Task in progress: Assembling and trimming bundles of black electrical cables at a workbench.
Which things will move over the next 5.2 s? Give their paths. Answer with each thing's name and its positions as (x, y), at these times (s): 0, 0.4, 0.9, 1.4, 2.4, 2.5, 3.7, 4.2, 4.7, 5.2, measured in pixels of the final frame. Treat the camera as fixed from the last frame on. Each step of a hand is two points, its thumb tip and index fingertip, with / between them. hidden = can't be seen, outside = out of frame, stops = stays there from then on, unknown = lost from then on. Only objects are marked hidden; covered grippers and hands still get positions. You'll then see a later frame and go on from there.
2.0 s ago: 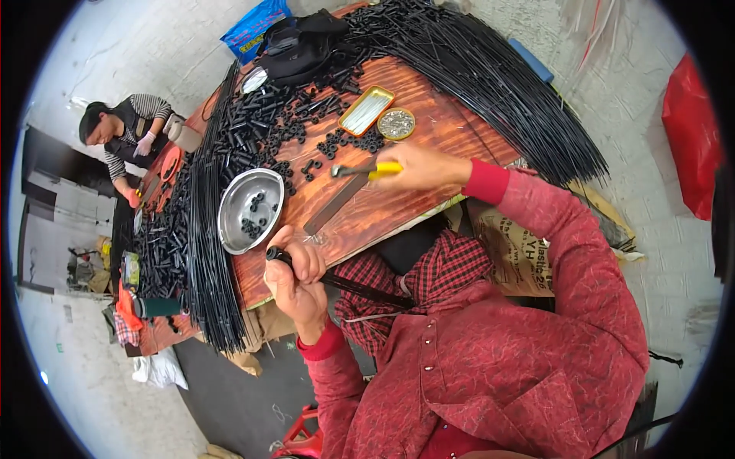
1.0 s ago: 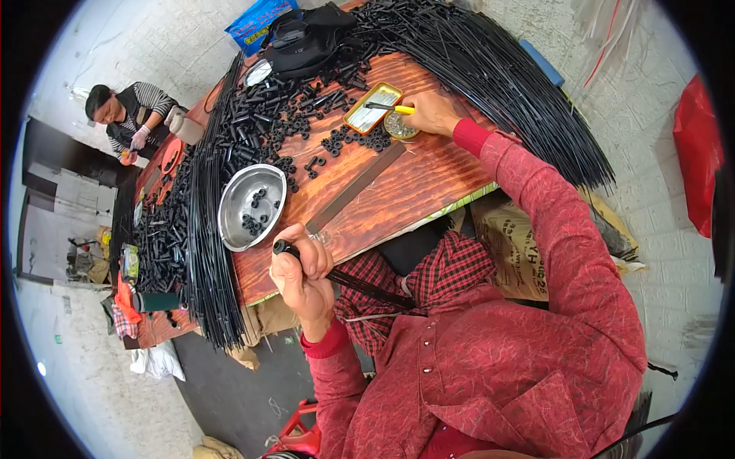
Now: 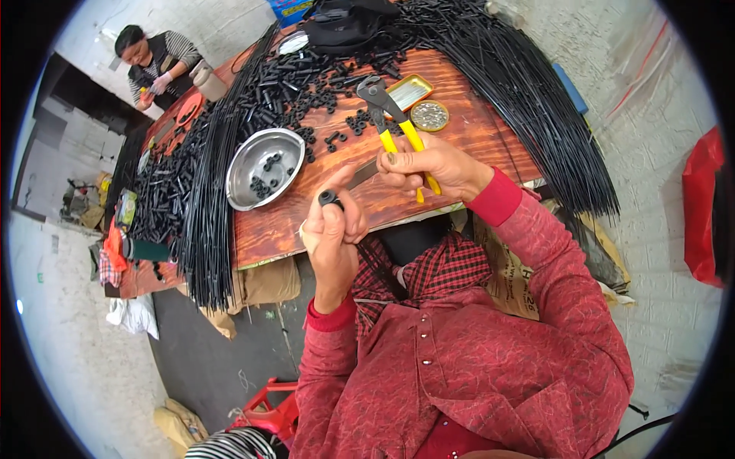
yellow-handled cutting pliers: (395, 130) (362, 152) (365, 151) (362, 150) (398, 183) (400, 189) (389, 176) (386, 171) (386, 172) (411, 182)
black rod bundle with end cap: (365, 246) (361, 249) (364, 248) (364, 247) (353, 250) (354, 250) (360, 248) (359, 252) (362, 252) (365, 229)
left hand: (327, 207)/(347, 168) (328, 205)/(337, 168) (338, 202)/(345, 168) (336, 204)/(344, 170) (311, 205)/(329, 162) (313, 204)/(333, 165) (333, 195)/(337, 174) (310, 198)/(333, 167) (315, 198)/(341, 176) (367, 228)/(366, 209)
right hand: (382, 155)/(392, 168) (346, 189)/(350, 199) (346, 186)/(345, 195) (344, 188)/(350, 198) (381, 191)/(401, 209) (392, 207)/(421, 216) (399, 195)/(412, 190) (390, 187)/(404, 178) (398, 187)/(410, 173) (416, 190)/(423, 175)

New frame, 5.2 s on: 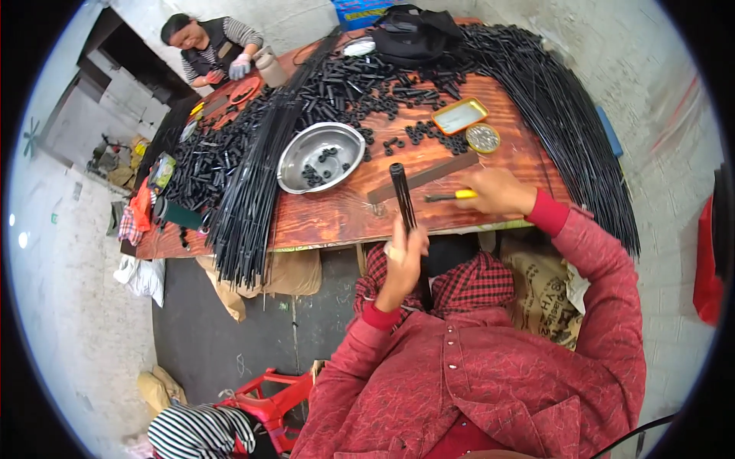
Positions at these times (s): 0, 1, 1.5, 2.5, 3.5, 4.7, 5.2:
yellow-handled cutting pliers: (457, 195) (469, 185) stops
black rod bundle with end cap: (411, 229) (339, 241) (301, 192) hidden hidden hidden hidden
left hand: (415, 228)/(414, 211) (224, 230)/(230, 218) (307, 195)/(305, 176) (248, 212)/(236, 192) (291, 196)/(286, 176) (338, 202)/(338, 188) (361, 215)/(362, 205)
right hand: (463, 202)/(471, 189) (453, 223)/(436, 219) (395, 268)/(395, 254) (541, 153)/(551, 146) (538, 145)/(547, 142) (616, 67)/(610, 71) (541, 99)/(536, 86)

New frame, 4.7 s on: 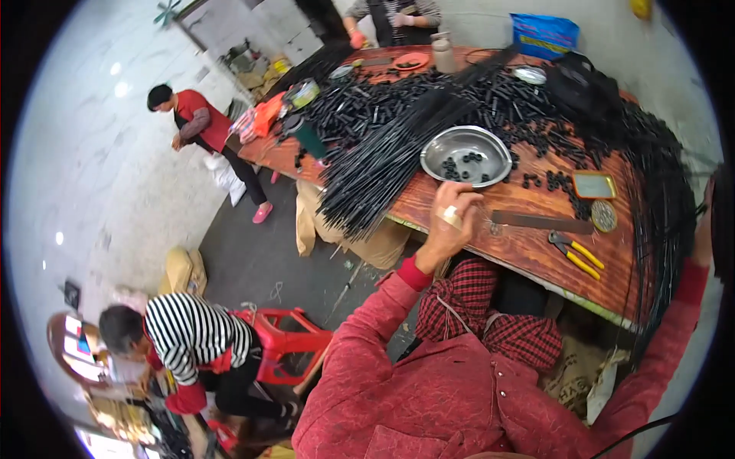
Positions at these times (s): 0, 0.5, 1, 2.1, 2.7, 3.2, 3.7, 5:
loose bundle of thin black rods: hidden hidden (630, 167) (545, 192) (523, 180) (505, 178) (507, 179) (555, 273)
left hand: (472, 208)/(479, 197) (485, 230)/(491, 222) (499, 239)/(509, 233) (540, 188)/(540, 186) (537, 184)/(540, 182) (512, 182)/(518, 176) (515, 185)/(518, 181) (558, 228)/(566, 237)

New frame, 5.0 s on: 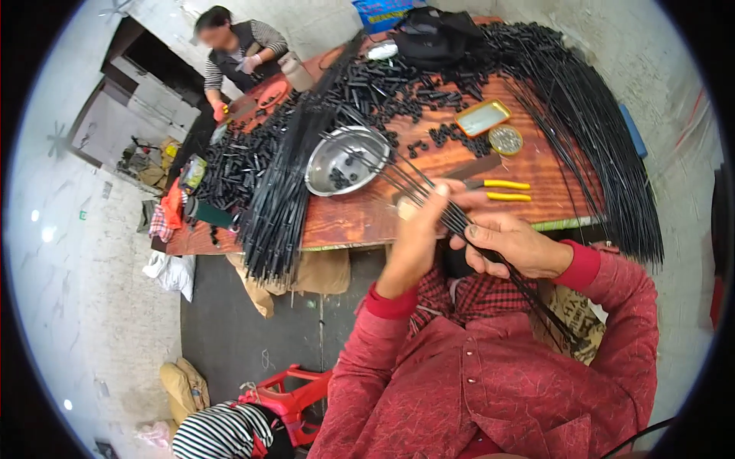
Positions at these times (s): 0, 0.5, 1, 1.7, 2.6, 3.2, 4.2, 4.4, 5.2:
loose bundle of thin black rods: (463, 226) (457, 233) (459, 249) (474, 248) (468, 253) stops
left hand: (441, 183)/(459, 186) (453, 270)/(459, 202) (476, 259)/(484, 231) (481, 251)/(485, 247) (471, 291)/(483, 299) (490, 281)/(497, 282) stops
right hand: (471, 225)/(459, 247) (473, 241)/(461, 261) (472, 263)/(460, 273) (483, 251)/(471, 263) (462, 239)/(453, 246) (462, 234)/(451, 247) (573, 166)/(578, 166) (574, 164)/(579, 166) (590, 98)/(588, 100)

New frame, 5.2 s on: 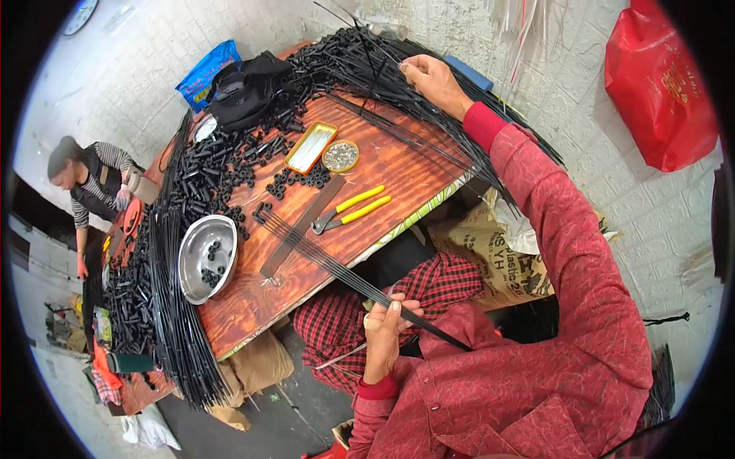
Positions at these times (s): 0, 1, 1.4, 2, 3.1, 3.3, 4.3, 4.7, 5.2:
loose bundle of thin black rods: (361, 286) (356, 292) (358, 297) (361, 301) (359, 297) (360, 297) (362, 291) (359, 292) (356, 289)
single hinged black rod: (399, 63) (381, 245) (439, 249) (411, 284) (386, 294) (399, 307) hidden hidden hidden
left hand: (396, 302)/(402, 297) (389, 308)/(396, 303) (387, 310)/(395, 305) (387, 309)/(392, 303) (390, 303)/(394, 301) (391, 304)/(394, 301) (362, 290)/(370, 277) (345, 275)/(353, 264) (343, 283)/(359, 281)
right hand: (404, 67)/(404, 70) (439, 262)/(440, 273) (456, 256)/(459, 266) (420, 290)/(417, 298) (407, 298)/(409, 299) (415, 313)/(416, 313) (392, 299)/(385, 306) (382, 297)/(373, 305) (354, 288)/(355, 298)

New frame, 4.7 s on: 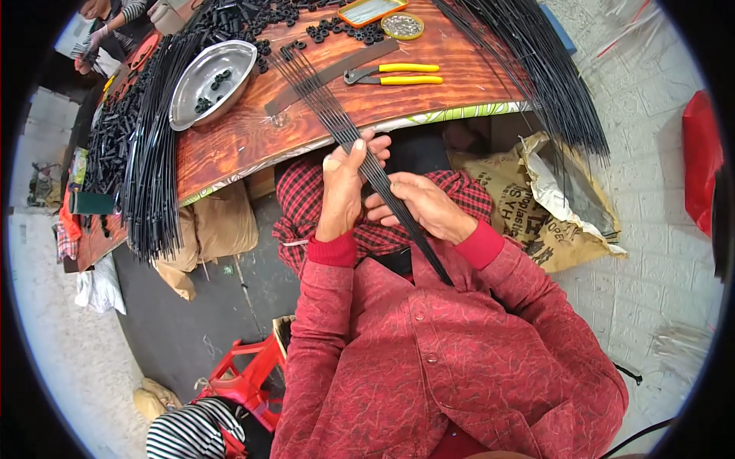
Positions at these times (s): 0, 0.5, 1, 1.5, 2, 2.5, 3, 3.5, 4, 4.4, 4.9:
loose bundle of thin black rods: (367, 163) (366, 158) (367, 116) (360, 39) (352, 20) (334, 119) (310, 66) (324, 119) (322, 127) (317, 139) (325, 142)
left hand: (361, 137)/(372, 132) (357, 143)/(373, 151) (369, 118)/(376, 88) (346, 35)/(366, 24) (323, 39)/(324, 28) (332, 78)/(341, 66) (310, 47)/(328, 28) (316, 70)/(330, 58) (313, 100)/(344, 74) (343, 146)/(354, 91) (347, 140)/(361, 101)
right hand: (392, 176)/(377, 184) (365, 155)/(360, 169) (383, 142)/(375, 161) (372, 41)/(357, 77) (355, 5)/(339, 35) (353, 132)/(344, 146) (318, 72)/(308, 83) (355, 153)/(346, 165) (355, 173)/(354, 183) (351, 175)/(352, 179) (366, 171)/(370, 158)

